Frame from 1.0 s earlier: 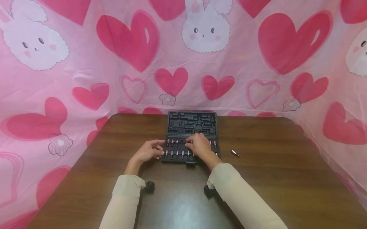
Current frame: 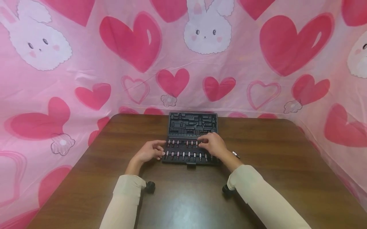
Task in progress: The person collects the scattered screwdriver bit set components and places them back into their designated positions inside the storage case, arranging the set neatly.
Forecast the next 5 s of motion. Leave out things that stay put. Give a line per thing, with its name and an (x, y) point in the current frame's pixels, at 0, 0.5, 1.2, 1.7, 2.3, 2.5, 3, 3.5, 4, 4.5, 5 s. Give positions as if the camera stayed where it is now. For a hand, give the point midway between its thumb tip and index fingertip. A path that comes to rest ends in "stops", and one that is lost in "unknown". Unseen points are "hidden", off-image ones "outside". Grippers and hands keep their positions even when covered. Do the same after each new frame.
silver socket screwdriver bit: (236, 155) (236, 155) (236, 155) (236, 155) (236, 155) (235, 154) (234, 154) (231, 152) (226, 147) (217, 143) (209, 142)
right hand: (198, 144) (210, 146) (220, 149) (227, 152) (231, 155) (233, 155) (232, 154) (231, 154) (226, 148) (217, 144) (208, 143)

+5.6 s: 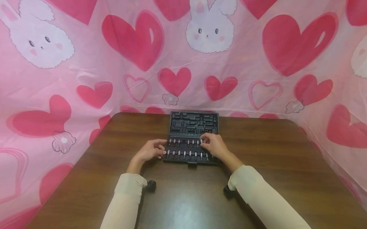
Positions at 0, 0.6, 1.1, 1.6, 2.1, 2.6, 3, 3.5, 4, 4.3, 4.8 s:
silver socket screwdriver bit: (201, 141) (194, 141) (188, 141) (184, 141) stops
right hand: (201, 143) (192, 142) (186, 142) (183, 142) (183, 142) (183, 143) (182, 143) (182, 143) (182, 143) (184, 142) (200, 135)

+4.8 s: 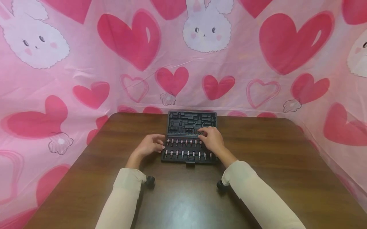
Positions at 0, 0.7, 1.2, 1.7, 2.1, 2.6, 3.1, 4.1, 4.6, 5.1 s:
black plastic bit case: (192, 137) (192, 137) (191, 137) (192, 137) (191, 137) (192, 138) (192, 138) (191, 143) (191, 147) (191, 147)
left hand: (163, 143) (164, 136) (166, 132) (167, 129) (167, 125) (166, 120) (165, 116) (162, 125) (162, 133) (162, 143)
right hand: (198, 134) (214, 131) (216, 130) (216, 128) (218, 125) (219, 121) (220, 120) (222, 129) (221, 138) (219, 147)

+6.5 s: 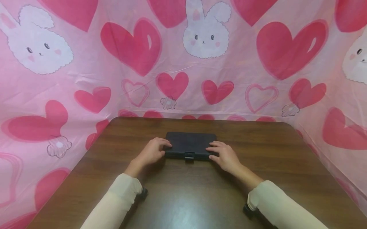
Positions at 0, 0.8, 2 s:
left hand: (168, 150) (185, 154) (186, 150)
right hand: (208, 154) (194, 155) (193, 153)

